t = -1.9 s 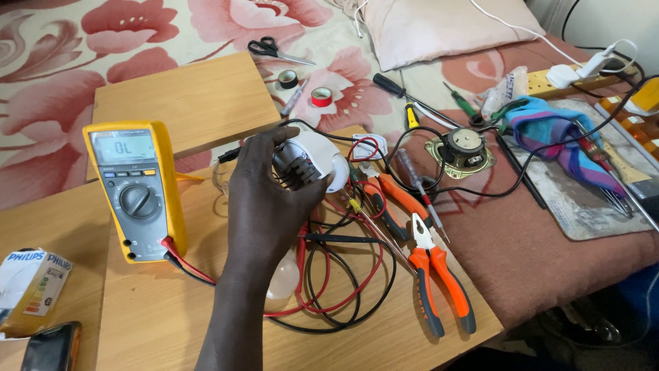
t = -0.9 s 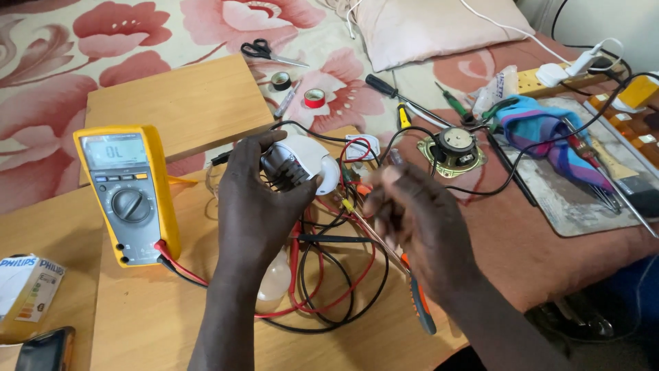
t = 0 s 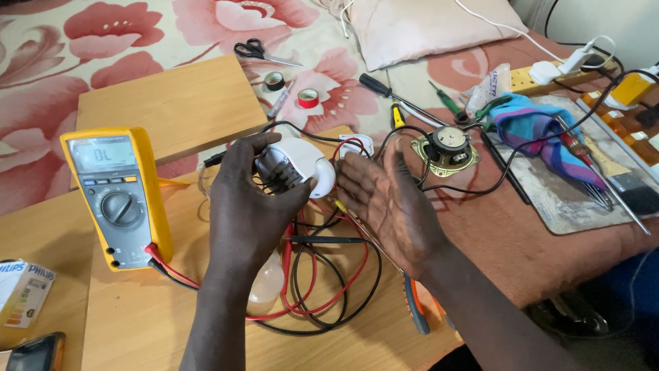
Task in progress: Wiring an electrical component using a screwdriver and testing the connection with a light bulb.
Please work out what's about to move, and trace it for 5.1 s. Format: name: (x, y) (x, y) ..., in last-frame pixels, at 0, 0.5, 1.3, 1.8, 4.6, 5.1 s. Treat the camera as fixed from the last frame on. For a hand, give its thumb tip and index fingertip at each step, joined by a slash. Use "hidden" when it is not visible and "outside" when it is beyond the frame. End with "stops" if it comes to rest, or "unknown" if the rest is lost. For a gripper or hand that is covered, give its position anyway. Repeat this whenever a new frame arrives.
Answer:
white motion sensor housing: (293, 167) (293, 168) (292, 170) (291, 172) (285, 174) (282, 175)
left hand: (311, 184)/(278, 141) (311, 182)/(277, 141) (307, 188)/(273, 146) (308, 190)/(272, 146) (304, 187)/(266, 148) (302, 185)/(265, 148)
right hand: (400, 149)/(346, 151) (373, 160)/(342, 148) (314, 194)/(318, 173) (332, 199)/(326, 167) unknown

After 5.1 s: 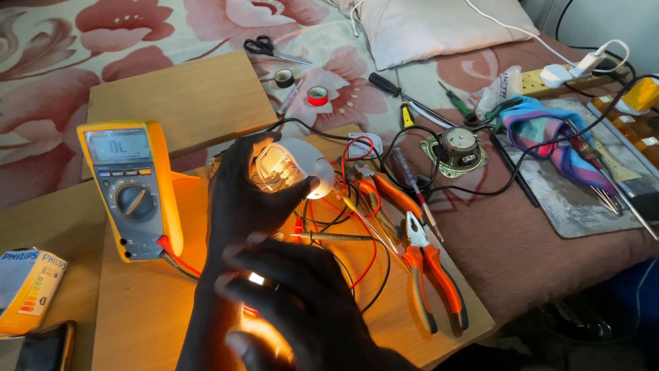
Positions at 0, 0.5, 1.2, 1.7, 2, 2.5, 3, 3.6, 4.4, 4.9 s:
white motion sensor housing: (291, 169) (291, 165) (285, 174) (284, 180) (279, 183) (276, 182) (280, 184) (281, 184) (284, 189) (288, 189)
left hand: (311, 180)/(275, 142) (311, 178)/(274, 139) (303, 190)/(274, 134) (294, 201)/(272, 153) (287, 204)/(267, 161) (286, 202)/(260, 157) (289, 203)/(262, 157) (290, 205)/(264, 158) (290, 207)/(270, 162) (294, 210)/(273, 164)
right hand: (243, 308)/(236, 263) (338, 195)/(325, 162) (315, 204)/(315, 170) (304, 208)/(302, 170) (318, 202)/(302, 170) (379, 159)/(384, 130) (402, 153)/(418, 127) (413, 153)/(429, 127) (328, 195)/(324, 152) (307, 221)/(297, 150)

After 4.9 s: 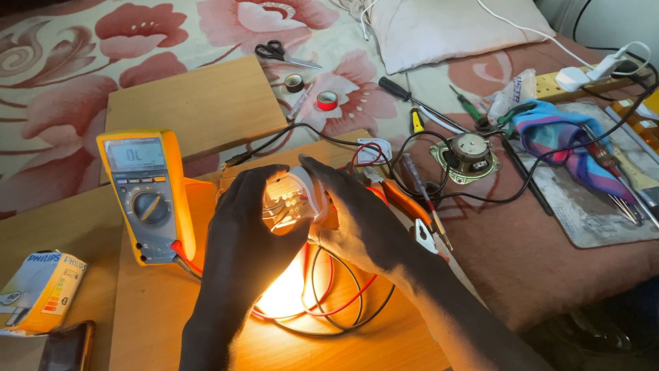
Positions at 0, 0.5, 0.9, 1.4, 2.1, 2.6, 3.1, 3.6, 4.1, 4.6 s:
white motion sensor housing: (295, 199) (300, 192) (298, 193) (293, 189) (288, 191) (288, 192) (282, 189) (278, 188) (281, 189) (285, 187)
left hand: (301, 219)/(281, 175) (302, 220)/(288, 164) (296, 216)/(286, 165) (297, 209)/(277, 163) (295, 205)/(269, 163) (297, 206)/(267, 164) (288, 206)/(260, 163) (289, 202)/(257, 164) (289, 205)/(256, 160) (289, 211)/(262, 162)
right hand: (314, 230)/(304, 161) (317, 222)/(313, 154) (308, 221)/(303, 165) (310, 216)/(309, 161) (302, 227)/(302, 167) (306, 220)/(303, 162) (303, 213)/(295, 192) (300, 213)/(287, 186) (299, 209)/(297, 177) (337, 186)/(329, 157)

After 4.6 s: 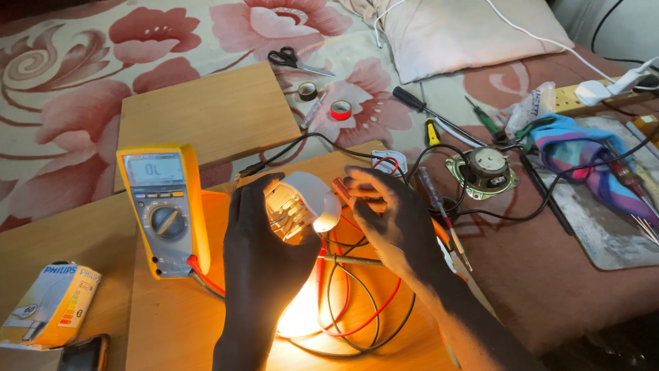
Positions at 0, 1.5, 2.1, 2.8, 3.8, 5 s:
white motion sensor housing: (303, 205) (374, 194) (381, 191) (382, 192) (379, 192) (363, 185)
left hand: (306, 229)/(281, 180) (363, 224)/(355, 160) (370, 222)/(359, 160) (371, 224)/(358, 165) (367, 222)/(355, 163) (352, 213)/(341, 159)
right hand: (355, 203)/(347, 173) (564, 162)/(576, 141) (616, 175)/(635, 151) (632, 164)/(648, 145) (627, 167)/(633, 167) outside

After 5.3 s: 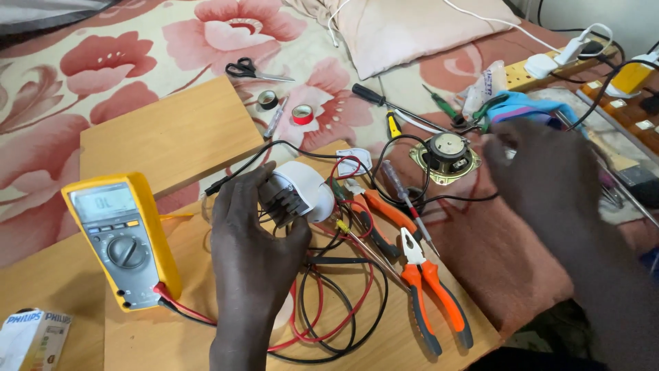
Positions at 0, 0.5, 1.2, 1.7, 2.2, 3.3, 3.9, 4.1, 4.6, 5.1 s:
white motion sensor housing: (297, 194) (275, 202) (269, 209) (271, 208) (261, 212) (243, 220) (242, 226) (236, 227) (228, 230) (230, 230)
left hand: (296, 217)/(273, 168) (283, 217)/(257, 170) (273, 232)/(238, 182) (240, 219)/(236, 201) (225, 219)/(231, 218) (241, 244)/(200, 192) (245, 263)/(213, 196) (244, 251)/(216, 200) (239, 256)/(211, 209) (243, 252)/(214, 208)
right hand: (489, 141)/(497, 138) (304, 199)/(292, 186) (286, 217)/(286, 188) (285, 216)/(274, 196) (275, 220)/(262, 198) (258, 227)/(248, 221) (256, 230)/(245, 226) (249, 231)/(239, 227) (304, 183)/(303, 183) (329, 183)/(319, 183)

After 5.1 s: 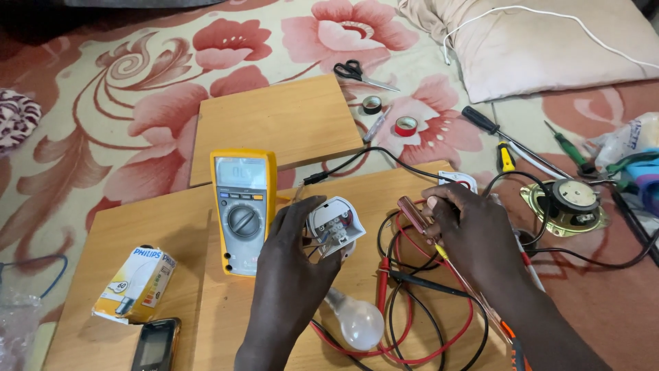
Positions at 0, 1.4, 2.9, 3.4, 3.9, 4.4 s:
long screwdriver with green and black handle: hidden (426, 201) (405, 208) (477, 161) (468, 170) (471, 176)
right hand: (436, 203)/(422, 200) (425, 206)/(432, 169) (396, 213)/(406, 182) (444, 165)/(502, 126) (441, 173)/(490, 137) (438, 172)/(484, 143)

